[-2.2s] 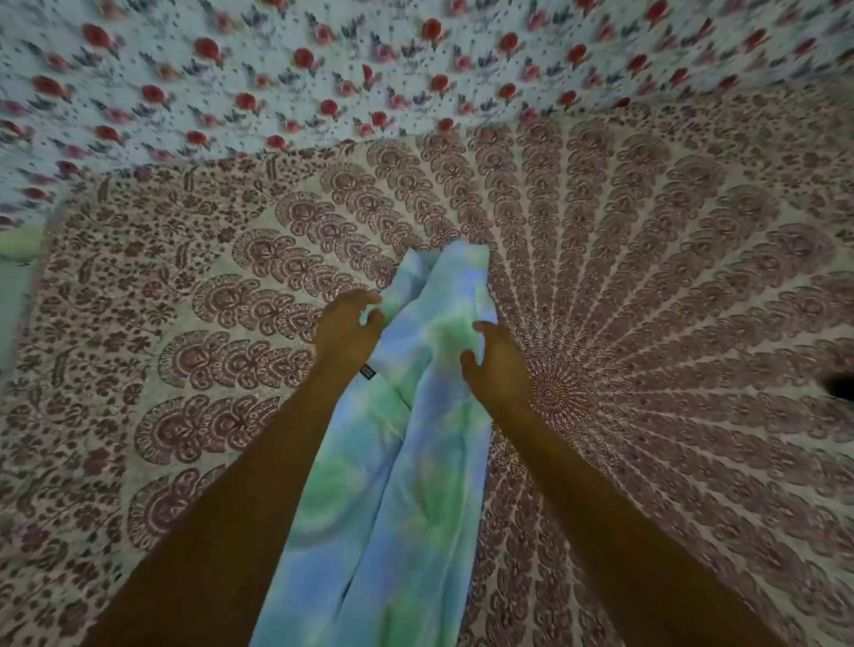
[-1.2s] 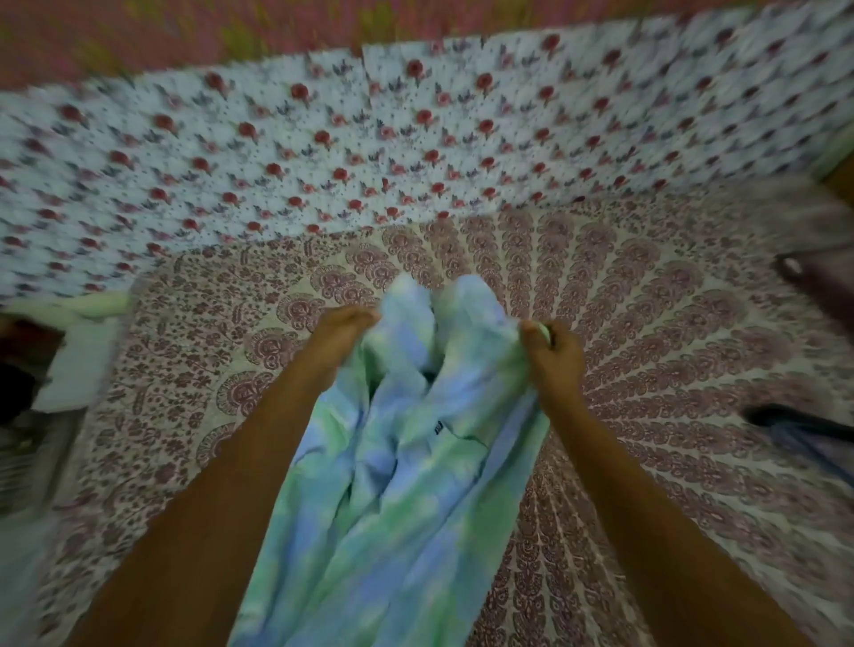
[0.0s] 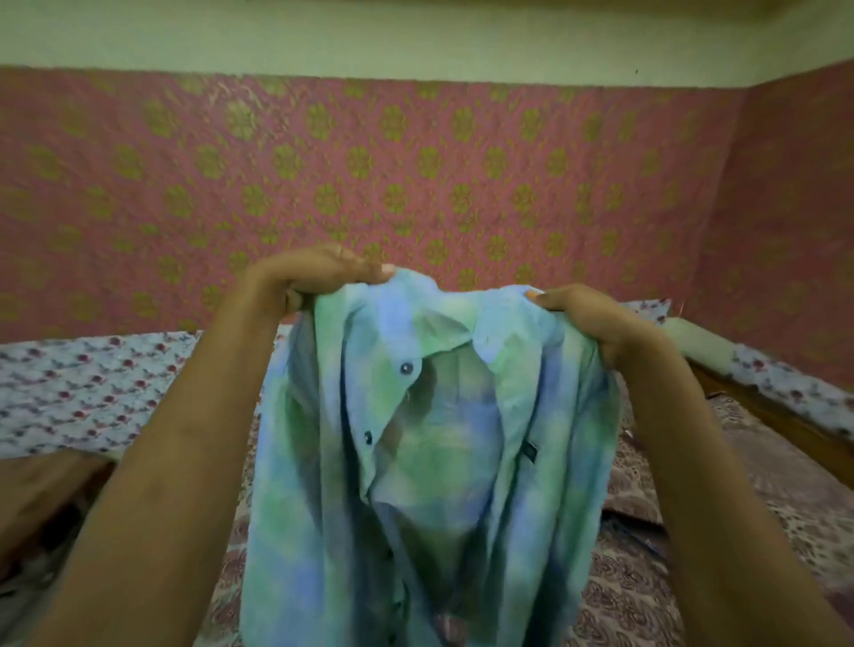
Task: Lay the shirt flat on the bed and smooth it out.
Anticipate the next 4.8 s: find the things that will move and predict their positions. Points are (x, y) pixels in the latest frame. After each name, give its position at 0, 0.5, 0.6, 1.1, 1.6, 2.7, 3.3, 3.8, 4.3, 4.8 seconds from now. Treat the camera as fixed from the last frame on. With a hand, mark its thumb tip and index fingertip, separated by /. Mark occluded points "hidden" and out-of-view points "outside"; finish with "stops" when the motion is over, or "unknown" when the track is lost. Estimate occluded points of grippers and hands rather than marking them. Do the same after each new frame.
green and blue plaid shirt: (434, 520) (462, 538) (459, 535) (466, 510) (462, 538) (471, 551) (459, 555) (427, 542) (393, 542) (372, 551)
left hand: (395, 275)/(377, 302) (408, 359)/(399, 366) (411, 378)/(402, 384) (441, 382)/(438, 384) (428, 466)/(432, 464) (373, 561)/(376, 543) (349, 585)/(354, 573) (295, 550)/(322, 569) (234, 564)/(229, 558) (212, 624)/(214, 601)
right hand: (522, 295)/(512, 324) (513, 383)/(532, 384) (510, 395)/(525, 398) (508, 394)/(510, 398) (481, 478)/(484, 476) (414, 549)/(413, 552) (375, 587)/(379, 588) (341, 580)/(331, 577) (272, 610)/(266, 615) (262, 597)/(253, 612)

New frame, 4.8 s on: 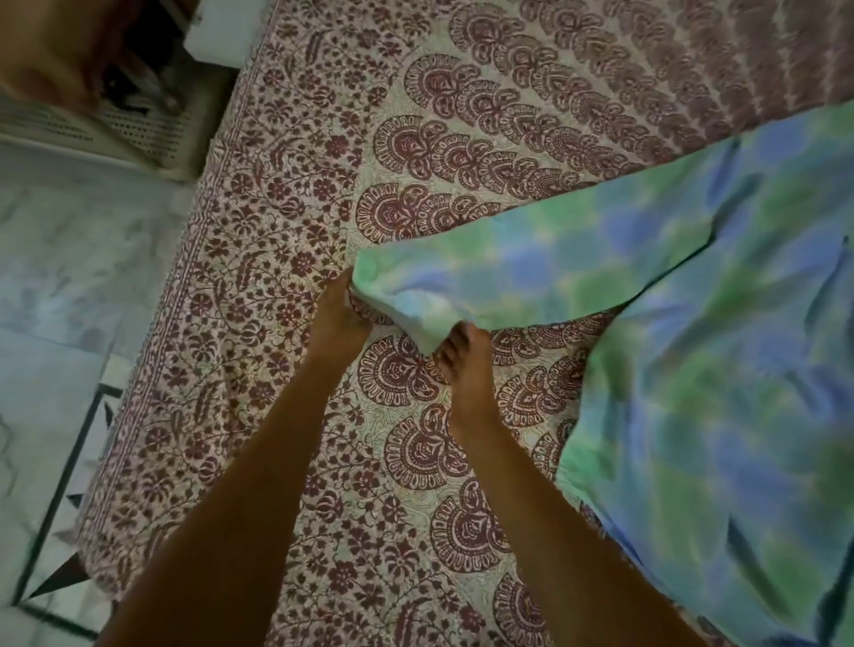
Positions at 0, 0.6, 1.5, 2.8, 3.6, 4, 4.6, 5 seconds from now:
green and blue plaid shirt: (747, 374) (718, 365) outside outside outside outside outside outside
left hand: (373, 317)/(372, 279) (310, 308)/(305, 307) (526, 355)/(529, 335) (496, 455)/(518, 422) (567, 463)/(574, 426) (532, 482)/(553, 452) (512, 486)/(538, 450) (478, 497)/(501, 487)
right hand: (455, 322)/(439, 337) (365, 365)/(362, 368) (645, 448)/(621, 439) (639, 506)/(654, 472) (580, 502)/(578, 521) (691, 532)/(714, 521) (748, 551)/(755, 558) (718, 604)/(730, 615)

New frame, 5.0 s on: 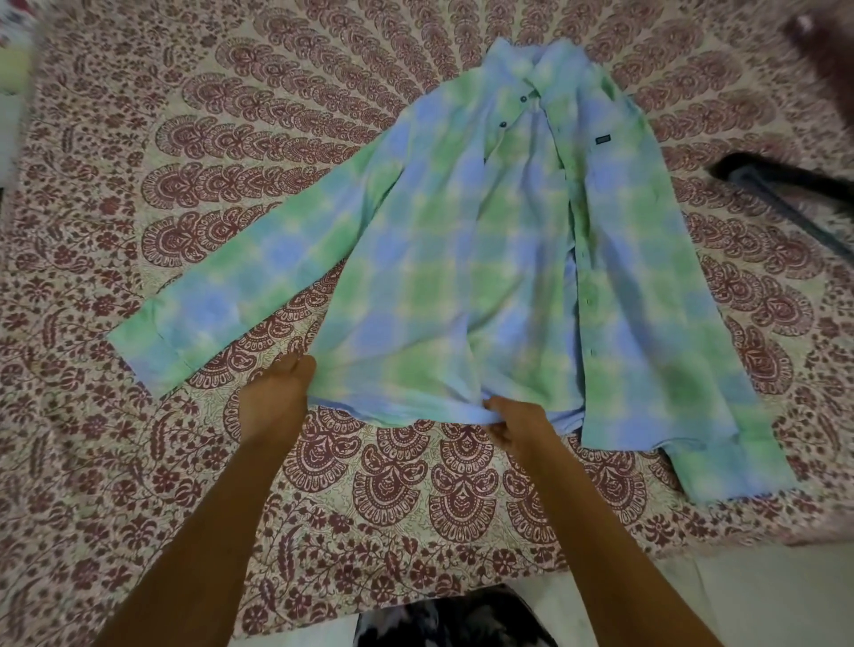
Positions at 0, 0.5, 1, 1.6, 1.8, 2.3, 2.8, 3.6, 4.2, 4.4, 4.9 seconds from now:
green and blue plaid shirt: (507, 247) (511, 249) (514, 252) (512, 250) (516, 252) (528, 256) (533, 251) (570, 268) stops
left hand: (289, 410)/(298, 390) (291, 418)/(304, 401) (283, 401)/(295, 390) (371, 394)/(344, 402) (348, 415)/(343, 422) (427, 362)/(421, 347) (529, 345)/(519, 344) (599, 350)/(596, 332) (530, 385)/(517, 379) (520, 400)/(512, 392) (487, 400)/(467, 402)
right hand: (484, 403)/(489, 404) (511, 415)/(519, 413) (495, 406)/(495, 409) (501, 437)/(500, 429) (514, 468)/(515, 459) (572, 422)/(571, 415) (604, 397)/(606, 402) (622, 423)/(691, 416) (679, 442)/(688, 412) (701, 436)/(691, 427) (691, 423)/(701, 405)

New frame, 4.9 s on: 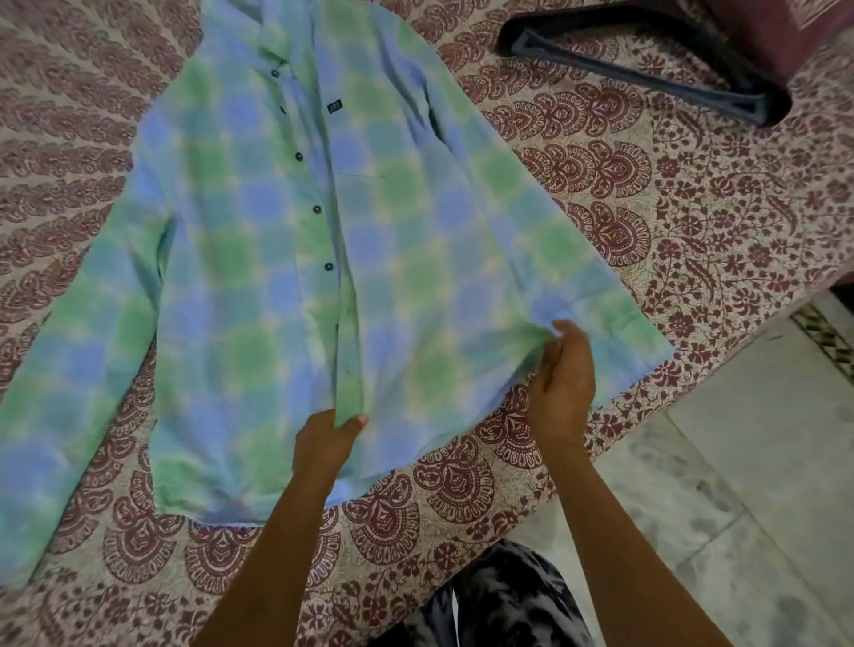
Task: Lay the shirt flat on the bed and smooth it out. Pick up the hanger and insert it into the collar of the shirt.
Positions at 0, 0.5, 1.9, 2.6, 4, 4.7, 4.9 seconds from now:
green and blue plaid shirt: (340, 253) (346, 260) (365, 299) (357, 284) (308, 264) (321, 276) (327, 272)
left hand: (364, 411)/(352, 419) (364, 425)/(338, 433) (279, 114)/(286, 124) (260, 73)/(264, 70) (440, 190)/(433, 163) (478, 277)/(456, 232) (499, 256)/(476, 215)
right hand: (546, 348)/(550, 325) (572, 400)/(576, 362) (287, 117)/(287, 111) (348, 82)/(336, 62) (589, 229)/(619, 235) (699, 267)/(715, 262) (803, 227)/(839, 219)

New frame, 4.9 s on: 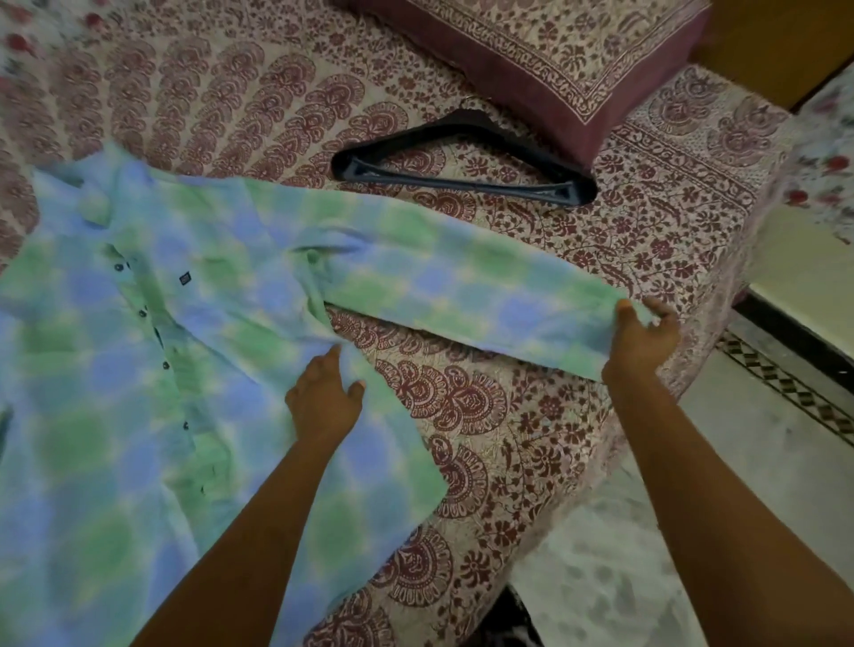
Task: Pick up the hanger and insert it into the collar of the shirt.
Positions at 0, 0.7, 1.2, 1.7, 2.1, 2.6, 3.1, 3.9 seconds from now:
green and blue plaid shirt: (200, 420) (193, 382) (212, 397) (212, 397) (212, 397) (212, 397) (205, 376) (185, 361)
black clothes hanger: (464, 144) (464, 144) (466, 138) (416, 138) (194, 196) outside outside outside
left hand: (357, 380)/(329, 343) (394, 235)/(378, 214) (406, 150)/(398, 132) (343, 123)/(342, 123) (134, 197)/(125, 188) outside outside outside
right hand: (619, 307)/(640, 300) (560, 240)/(589, 223) (541, 168)/(557, 162) (516, 160)/(523, 167) (311, 195)/(321, 193) (131, 223)/(162, 205) (129, 259)/(134, 252) (97, 191)/(101, 189)

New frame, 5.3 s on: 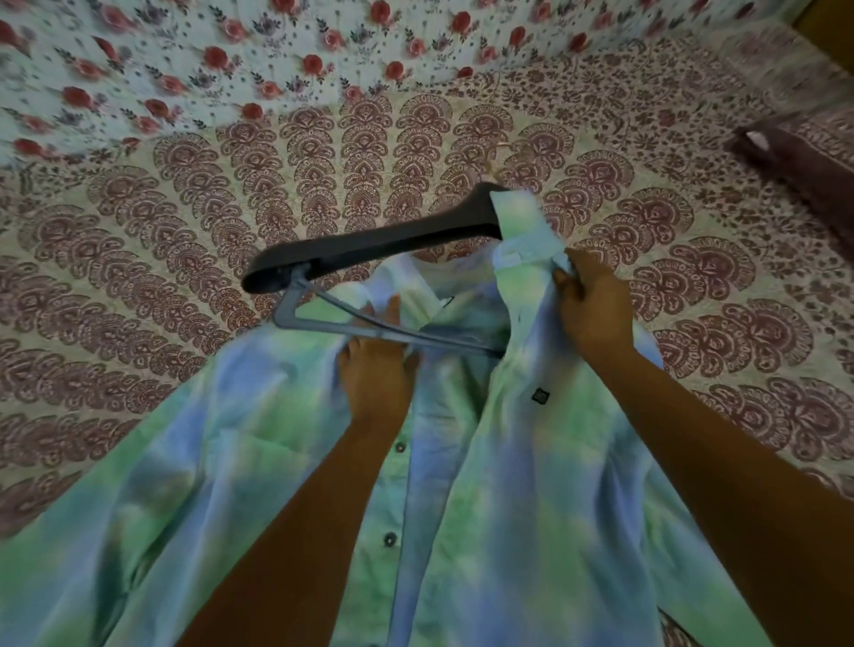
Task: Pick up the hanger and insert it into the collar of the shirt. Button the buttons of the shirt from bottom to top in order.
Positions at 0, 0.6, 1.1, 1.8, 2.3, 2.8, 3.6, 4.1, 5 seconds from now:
green and blue plaid shirt: (440, 534) (402, 532) (418, 507) (417, 490) (409, 519) (405, 555) (404, 540) (387, 620) (402, 635)
black clothes hanger: (447, 240) (410, 270) (421, 248) (412, 235) (412, 235) (412, 235) hidden hidden hidden
left hand: (417, 352)/(391, 305) (294, 250)/(307, 274) (369, 271)/(379, 266) (363, 258)/(347, 226) (382, 553)/(370, 522) outside/(335, 628) outside outside outside
right hand: (566, 271)/(564, 249) (531, 288)/(537, 277) (489, 256)/(508, 245) (447, 263)/(465, 230) (398, 625)/(436, 607) outside outside outside outside

